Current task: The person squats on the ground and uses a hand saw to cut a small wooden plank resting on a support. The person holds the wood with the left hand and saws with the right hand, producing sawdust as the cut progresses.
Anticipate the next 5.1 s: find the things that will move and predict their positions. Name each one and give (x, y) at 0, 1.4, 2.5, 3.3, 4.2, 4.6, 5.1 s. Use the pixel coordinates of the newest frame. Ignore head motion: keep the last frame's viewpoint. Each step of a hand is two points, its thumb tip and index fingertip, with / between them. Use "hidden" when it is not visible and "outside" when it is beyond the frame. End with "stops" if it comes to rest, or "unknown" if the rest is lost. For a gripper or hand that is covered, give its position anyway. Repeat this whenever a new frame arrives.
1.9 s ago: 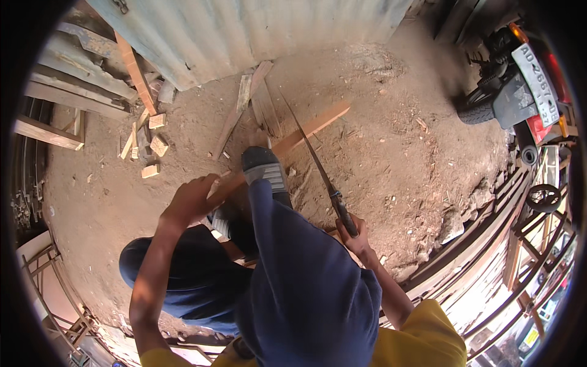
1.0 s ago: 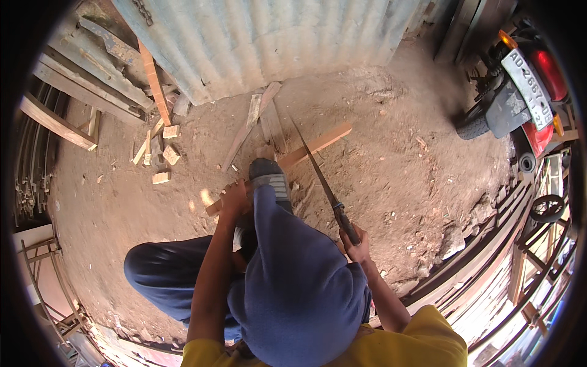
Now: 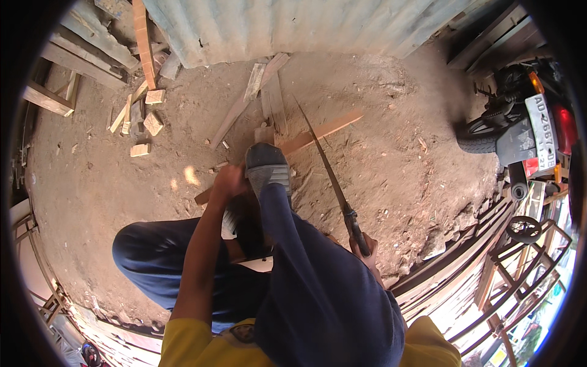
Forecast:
hand saw: (337, 186) (335, 194) (330, 155) (316, 129) (330, 188) (329, 184) (324, 173)
left hand: (246, 181)/(243, 165) (244, 178)/(242, 164) (247, 176)/(247, 156) (238, 171)/(238, 155) stops
right hand: (351, 236)/(354, 244) (346, 240)/(348, 244) (347, 204)/(349, 210) (330, 175)/(332, 182) (343, 233)/(345, 239) (344, 234)/(347, 240) (330, 213)/(333, 219)

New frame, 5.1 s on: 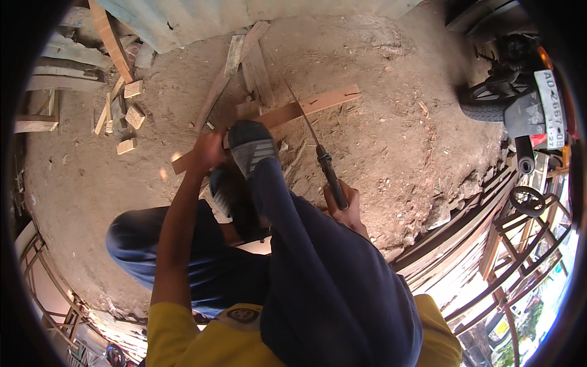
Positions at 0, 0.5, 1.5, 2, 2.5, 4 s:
hand saw: (319, 147) (329, 172) (312, 144) (305, 143) (303, 144) (325, 150)
reddish wooden plank: (266, 121) (265, 121) (236, 142) (236, 142) (236, 142) (265, 118)
left hand: (226, 150)/(225, 131) (223, 139)/(222, 121) outside outside outside (224, 129)/(217, 142)
right hand: (328, 191)/(332, 197) (350, 228)/(353, 237) (328, 194)/(330, 200) (322, 193)/(324, 198) (320, 192)/(322, 198) (345, 196)/(346, 201)

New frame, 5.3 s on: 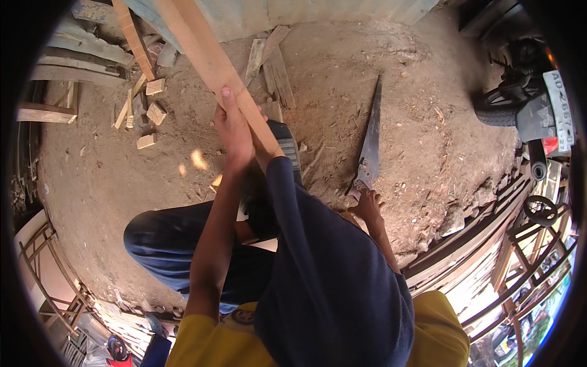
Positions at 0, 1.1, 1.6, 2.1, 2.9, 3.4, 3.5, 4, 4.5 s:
hand saw: (370, 149) (373, 130) (373, 130) (373, 130) (369, 149) (370, 146) (369, 147) (383, 128) (339, 133)
reddish wooden plank: (218, 73) (267, 121) (277, 133) (270, 138) (276, 139) stops
left hand: (217, 91)/(242, 96) (216, 143)/(217, 112) (230, 151)/(231, 133) (227, 158)/(233, 140) (241, 161)/(240, 144) (245, 161)/(242, 143) stops
right hand: (348, 202)/(364, 185) (340, 125)/(334, 128) (347, 125)/(341, 128) (346, 114)/(341, 125) (345, 189)/(355, 175) (350, 193)/(356, 180) (350, 192)/(355, 181) (369, 177)/(370, 185) (341, 182)/(346, 188)

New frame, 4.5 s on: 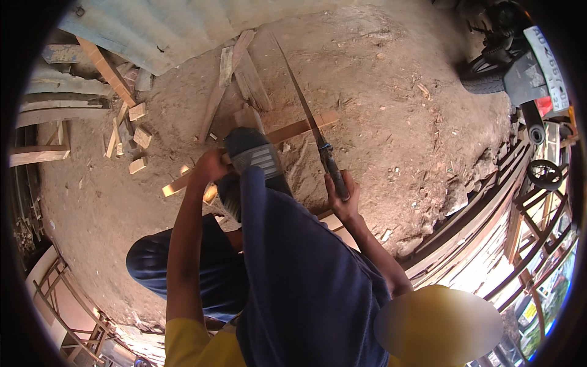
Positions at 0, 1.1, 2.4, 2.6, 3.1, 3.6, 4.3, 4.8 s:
hand saw: (315, 128) (318, 143) (326, 151) (324, 150) (329, 163) (333, 170) (319, 144) (322, 147)
left hand: (235, 169)/(228, 153) (293, 123)/(295, 121) (292, 124)/(292, 123) (296, 122)/(291, 121) (294, 124)/(291, 122) (291, 124)/(290, 123) (291, 122)/(287, 120) (298, 124)/(289, 120)
right hand: (327, 177)/(333, 182) (320, 180)/(330, 188) (329, 193)/(337, 202) (326, 193)/(334, 202) (335, 206)/(342, 215) (339, 211)/(344, 217) (332, 190)/(337, 197) (337, 197)/(341, 203)

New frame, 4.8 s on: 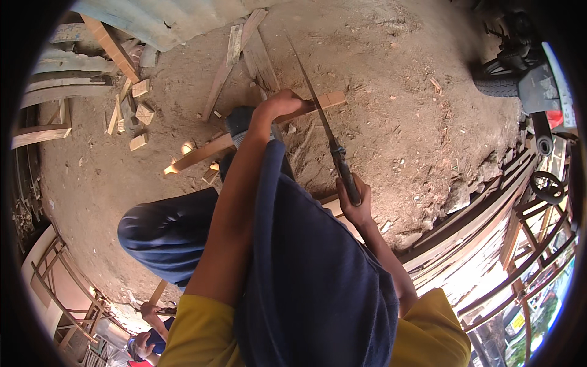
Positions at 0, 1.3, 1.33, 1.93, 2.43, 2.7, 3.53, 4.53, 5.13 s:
hand saw: (328, 131) (328, 135) (325, 130) (326, 125) (324, 121) (339, 156) (341, 159) (323, 119) (338, 149)
left hand: (304, 106)/(295, 102) (308, 111)/(297, 107) (309, 115)/(301, 108) (295, 117)/(293, 109) stops
right hand: (340, 184)/(344, 190) (340, 186)/(345, 192) (339, 182)/(344, 186) (341, 178)/(345, 183) (336, 171)/(339, 178) (349, 200)/(351, 203) (353, 205)/(356, 212) (341, 171)/(343, 175) (349, 194)/(351, 200)

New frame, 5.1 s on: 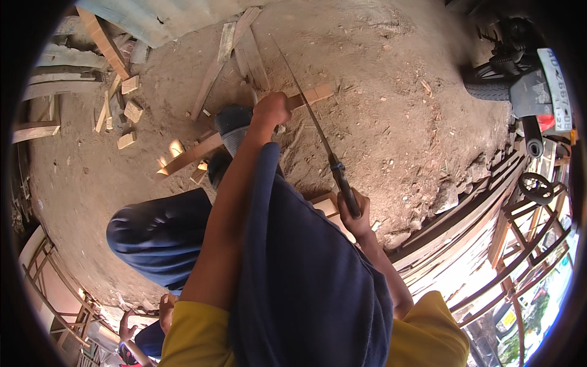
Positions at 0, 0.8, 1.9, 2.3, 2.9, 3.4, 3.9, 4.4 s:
hand saw: (328, 149) (319, 128) (309, 106) (320, 131) (311, 113) (311, 119) (314, 114) (314, 121)
right hand: (339, 194)/(341, 200) (333, 177)/(335, 181) (323, 160)/(326, 164) (331, 176)/(334, 181) (327, 167)/(329, 172) (324, 171)/(326, 173) (331, 167)/(332, 170) (329, 168)/(330, 172)

